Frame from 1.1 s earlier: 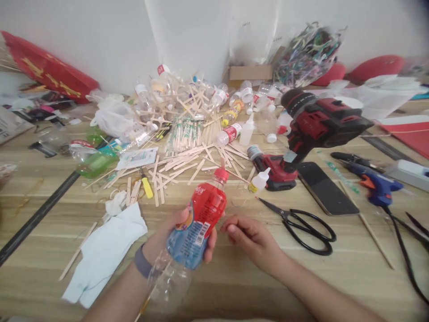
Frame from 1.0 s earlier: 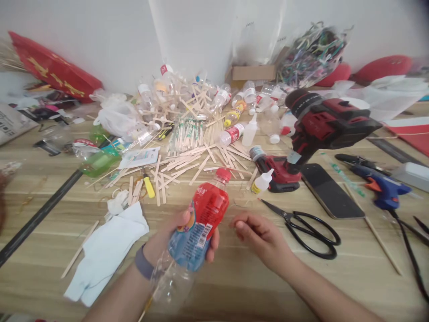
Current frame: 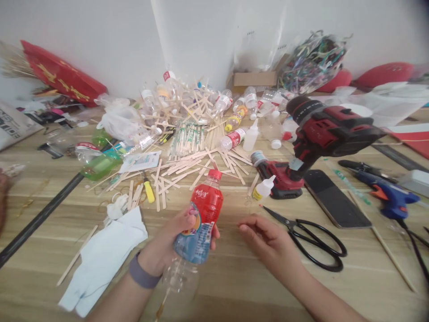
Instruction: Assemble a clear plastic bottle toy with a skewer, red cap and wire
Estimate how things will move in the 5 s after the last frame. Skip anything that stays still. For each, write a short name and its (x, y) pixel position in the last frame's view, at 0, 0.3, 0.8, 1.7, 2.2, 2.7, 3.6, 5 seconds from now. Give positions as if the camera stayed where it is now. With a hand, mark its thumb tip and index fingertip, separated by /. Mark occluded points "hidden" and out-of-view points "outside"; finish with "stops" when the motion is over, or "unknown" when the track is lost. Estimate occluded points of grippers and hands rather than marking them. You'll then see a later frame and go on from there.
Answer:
clear plastic bottle toy with red cap and skewer: (196, 233) (192, 217) (182, 210) (201, 204) (226, 191) (164, 223) (156, 205) (182, 225)
left hand: (199, 215)/(211, 222) (192, 205)/(203, 208) (177, 192)/(193, 199) (198, 203)/(187, 189) (181, 203)/(187, 201) (158, 267)/(153, 194) (146, 201)/(155, 178) (148, 215)/(184, 199)
right hand: (240, 224)/(238, 230) (242, 221)/(241, 227) (252, 208)/(251, 216) (225, 241)/(229, 214) (254, 217)/(253, 196) (244, 225)/(241, 197) (226, 247)/(220, 218) (218, 266)/(230, 292)

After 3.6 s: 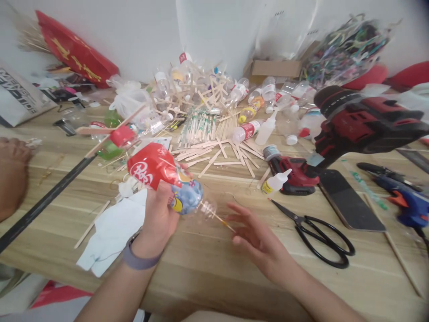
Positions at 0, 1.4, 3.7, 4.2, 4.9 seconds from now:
clear plastic bottle toy with red cap and skewer: (173, 183) (193, 207) (187, 193) (188, 193) (190, 196)
left hand: (166, 177)/(171, 158) (165, 192)/(197, 183) (163, 176)/(187, 178) (164, 176)/(188, 178) (169, 175)/(192, 178)
right hand: (234, 233)/(229, 206) (225, 249)/(233, 274) unknown

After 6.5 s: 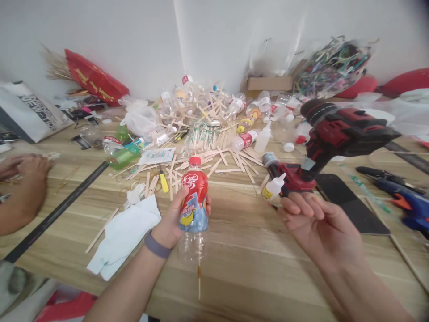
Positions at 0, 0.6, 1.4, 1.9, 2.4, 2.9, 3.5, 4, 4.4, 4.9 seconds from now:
clear plastic bottle toy with red cap and skewer: (194, 210) (193, 207) (209, 230) (199, 215) (196, 213) (210, 229) (211, 231) (200, 220) (191, 211) (185, 204)
left hand: (189, 186)/(205, 192) (191, 184)/(204, 193) (218, 206)/(227, 219) (205, 192)/(212, 207) (200, 186)/(209, 199) (218, 202)/(224, 219) (221, 206)/(224, 216) (211, 196)/(215, 209) (197, 187)/(205, 199) (186, 180)/(198, 188)
right hand: (312, 199)/(325, 219) (339, 187)/(357, 205) (271, 204)/(273, 225) (309, 193)/(326, 215) (337, 190)/(354, 207) (274, 203)/(272, 222) (268, 206)/(267, 225) (273, 203)/(273, 222) (317, 194)/(327, 213) (315, 198)/(318, 215)

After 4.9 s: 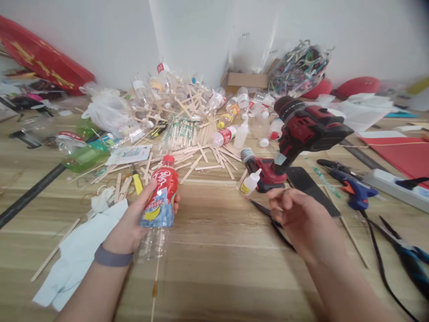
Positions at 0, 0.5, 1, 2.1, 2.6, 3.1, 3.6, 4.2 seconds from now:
clear plastic bottle toy with red cap and skewer: (160, 207) (167, 210) (184, 214) (184, 214) (183, 212) (189, 213) stops
black scissors: (276, 224) (276, 224) (276, 224) (283, 239) (230, 225) (220, 226) (220, 239) (218, 236)
left hand: (161, 180)/(175, 189) (169, 184)/(181, 192) (180, 187)/(197, 193) (181, 188)/(196, 195) (178, 187)/(193, 196) (184, 189)/(197, 196) (186, 187)/(196, 191) (184, 187)/(201, 191)
right hand: (285, 192)/(287, 209) (260, 230)/(251, 235) (212, 245)/(199, 237) (278, 241)/(267, 219) (230, 227)/(219, 205) (222, 230)/(221, 202) (223, 242)/(215, 213) (222, 238)/(215, 212)

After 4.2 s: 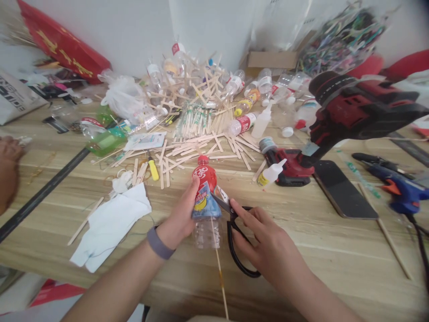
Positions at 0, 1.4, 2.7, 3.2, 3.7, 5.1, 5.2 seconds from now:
black scissors: (237, 225) (234, 227) (280, 224) stops
right hand: (238, 228)/(231, 201) (235, 227)/(224, 203) (220, 195)/(217, 197) (219, 195)/(219, 201) (221, 196)/(223, 201) (222, 194)/(222, 199) (222, 192)/(221, 197)

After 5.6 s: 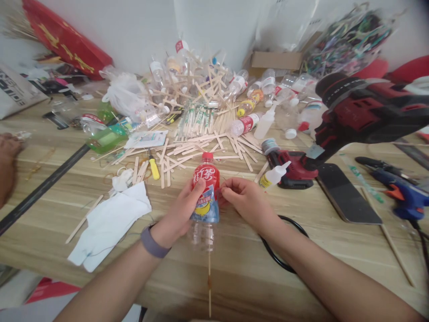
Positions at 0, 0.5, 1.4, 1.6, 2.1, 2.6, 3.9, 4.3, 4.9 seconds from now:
clear plastic bottle toy with red cap and skewer: (205, 202) (204, 205) (204, 203) (197, 200) (203, 206) (203, 207) (208, 209) (201, 208) (191, 219)
left hand: (207, 176)/(210, 181) (209, 179)/(210, 180) (202, 172)/(219, 185) (194, 172)/(212, 188) (205, 182)/(216, 194) (204, 183)/(215, 192) (215, 185)/(220, 188) (206, 183)/(220, 195) (199, 186)/(219, 203)
right hand: (222, 190)/(221, 195) (221, 195)/(221, 202) (229, 182)/(229, 190) (227, 180)/(229, 188) (229, 187)/(239, 195) (226, 186)/(232, 195) (228, 188)/(233, 198) (236, 175)/(238, 185) (246, 174)/(254, 184)

